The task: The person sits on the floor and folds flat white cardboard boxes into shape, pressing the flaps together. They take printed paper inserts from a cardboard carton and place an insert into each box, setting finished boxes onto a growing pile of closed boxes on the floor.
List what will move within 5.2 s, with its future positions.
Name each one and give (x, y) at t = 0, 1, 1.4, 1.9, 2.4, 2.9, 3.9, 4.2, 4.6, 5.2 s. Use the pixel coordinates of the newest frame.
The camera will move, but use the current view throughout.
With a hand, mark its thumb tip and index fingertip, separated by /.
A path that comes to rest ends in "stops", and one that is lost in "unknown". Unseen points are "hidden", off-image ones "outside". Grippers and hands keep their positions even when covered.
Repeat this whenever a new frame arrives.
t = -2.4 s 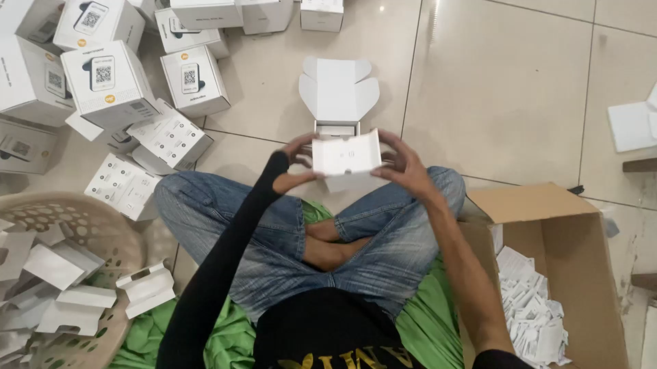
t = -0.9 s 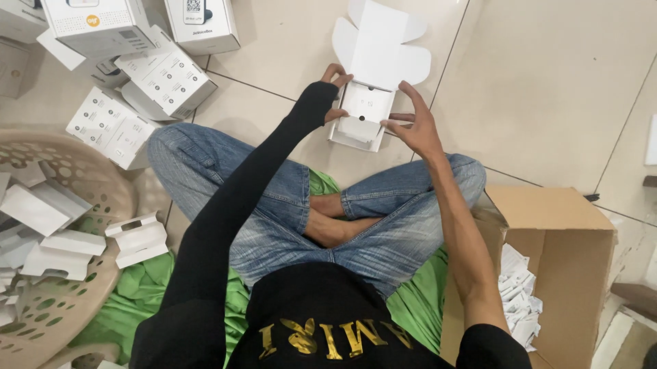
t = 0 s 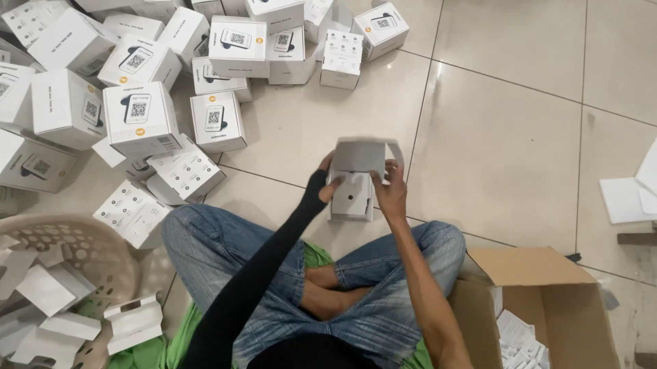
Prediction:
white product box: (352, 190) (357, 191) (356, 192) (351, 186) (347, 193) (397, 151) hidden hidden outside outside
white product box: (187, 170) (187, 170) (187, 170) (187, 170) (187, 170) (187, 170) (172, 158) (217, 150) (272, 161) (318, 210)
left hand: (344, 180)/(336, 157) (345, 191)/(341, 163) (348, 194)/(345, 165) (319, 197)/(340, 182) (325, 212)/(319, 192) (369, 181)/(371, 138) (175, 169)/(159, 158) (228, 171)/(229, 179) (248, 152)/(248, 164) (312, 204)/(298, 187)
right hand: (373, 173)/(385, 163) (367, 188)/(374, 170) (365, 201)/(374, 170) (386, 204)/(370, 177) (359, 218)/(370, 190) (404, 188)/(423, 164) (199, 169)/(197, 141) (247, 165)/(253, 148) (291, 166)/(302, 154) (337, 227)/(347, 207)

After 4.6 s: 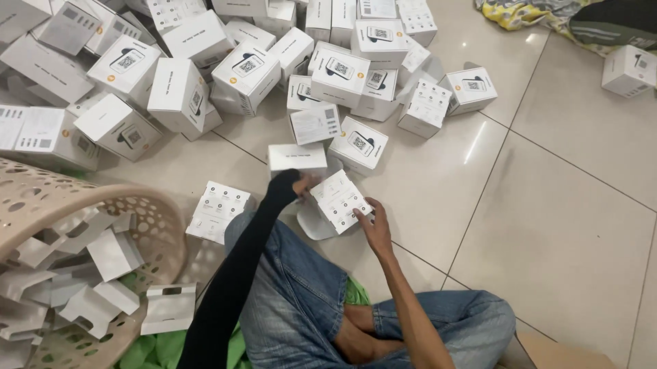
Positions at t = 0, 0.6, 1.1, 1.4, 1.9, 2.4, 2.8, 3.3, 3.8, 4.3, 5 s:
white product box: (340, 202) (373, 260) (412, 222) (416, 216) (396, 244) stops
left hand: (315, 186)/(310, 196) (367, 252)/(353, 229) (377, 277)/(396, 264) (387, 264)/(410, 236) (416, 303)/(437, 293) outside outside outside outside outside outside
right hand: (356, 210)/(366, 199) (387, 281)/(400, 262) (414, 281)/(422, 262) (406, 291)/(411, 272) outside outside outside outside outside outside outside

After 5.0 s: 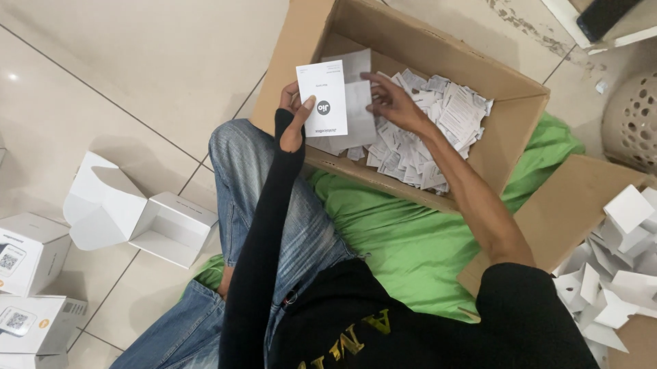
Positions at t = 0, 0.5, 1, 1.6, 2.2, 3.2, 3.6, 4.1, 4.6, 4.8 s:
white cardboard insert with slot: outside outside outside outside outside outside outside (215, 280) (212, 210) (216, 202)
printed leaflets with Jio logo: (322, 98) (333, 106) (358, 109) (280, 149) (225, 213) (162, 233) (162, 233) (162, 233) hidden hidden
thin translucent white sheet: (352, 99) (321, 96) stops
left hand: (312, 101)/(308, 83) (324, 105)/(321, 94) (353, 112)/(352, 104) (264, 156)/(258, 144) (204, 227)/(199, 216) outside outside outside (127, 278)/(112, 277) (127, 273)/(117, 275)
right hand: (368, 111)/(360, 76) (394, 97)/(401, 68) (406, 64)/(399, 53) (406, 67)/(403, 55) (192, 234)/(184, 227) outside outside (133, 364)/(114, 363) (131, 255)/(118, 260) (131, 258)/(120, 265)

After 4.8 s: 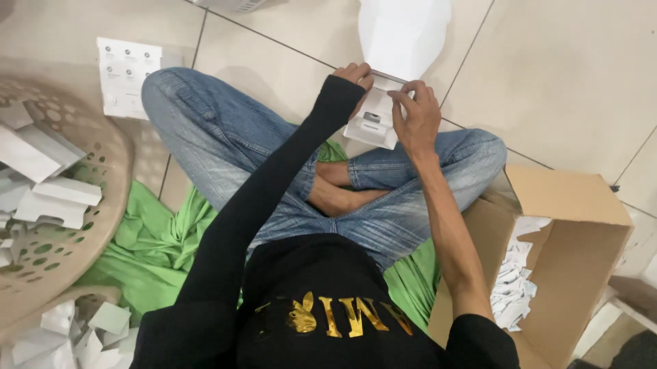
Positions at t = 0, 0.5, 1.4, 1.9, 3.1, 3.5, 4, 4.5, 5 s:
white product box: (376, 113) (376, 113) (376, 113) (376, 113) (376, 113) (376, 113) (376, 113) (423, 103) (459, 84)
white cardboard insert with slot: (374, 115) (404, 85) (404, 85) (404, 85) hidden hidden hidden hidden hidden
white cardboard insert with round hole: hidden hidden (2, 366) (156, 267) (468, 100) (463, 93) (457, 94) (434, 99) hidden
left hand: (368, 90)/(369, 83) (142, 186)/(130, 186) (6, 366)/(18, 368) (160, 314)/(113, 295) (443, 102)/(455, 45) (435, 103)/(449, 51) (429, 100)/(445, 50) (428, 85)/(415, 22) (459, 78)/(468, 26)
right hand: (396, 102)/(392, 94) (160, 140)/(140, 143) (94, 321)/(80, 324) (178, 256)/(175, 241) (492, 121)/(518, 67) (480, 121)/(502, 74) (474, 119)/(498, 72) (465, 87)/(502, 51) (493, 83)/(522, 49)

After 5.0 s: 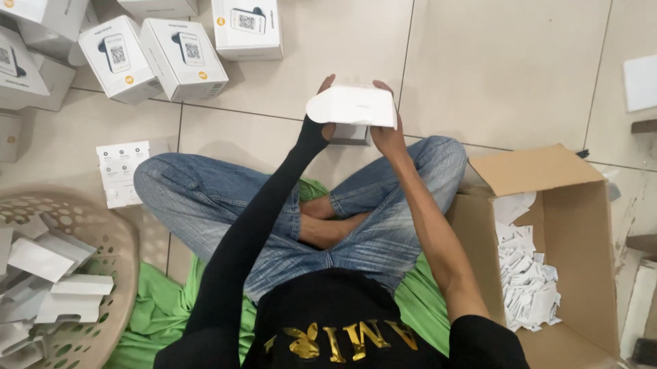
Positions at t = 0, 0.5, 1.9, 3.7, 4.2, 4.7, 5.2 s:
white product box: (351, 118) (349, 118) (360, 141) outside outside outside hidden
white product box: hidden hidden outside (336, 74) (328, 120) (323, 157) (308, 147)
left hand: (339, 116)/(330, 79) (346, 118)/(329, 85) (333, 149)/(317, 135) unknown
right hand: (368, 111)/(376, 82) (367, 115)/(375, 85) (372, 137)/(377, 113) (340, 85)/(361, 54) (376, 87)/(365, 95) (328, 160)/(325, 152) (438, 197)/(438, 186)

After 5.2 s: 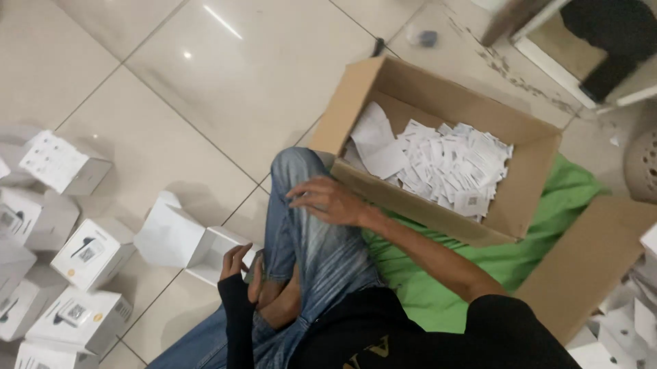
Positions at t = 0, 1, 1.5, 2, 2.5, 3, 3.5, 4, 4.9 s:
printed leaflets with QR device drawing: hidden (449, 154) (412, 139) (419, 137) (346, 171) (244, 284) (229, 295) (211, 307) (211, 307)
left hand: (257, 262)/(250, 246) (444, 160)/(442, 145) (414, 133)/(409, 135) (416, 129)/(413, 136) (341, 175)/(333, 165) (241, 286)/(234, 278) outside outside outside
right hand: (305, 210)/(294, 207) (470, 139)/(465, 128) (474, 145)/(473, 131) (465, 122)/(464, 117) (364, 169)/(363, 143) (234, 283)/(221, 265) outside outside outside

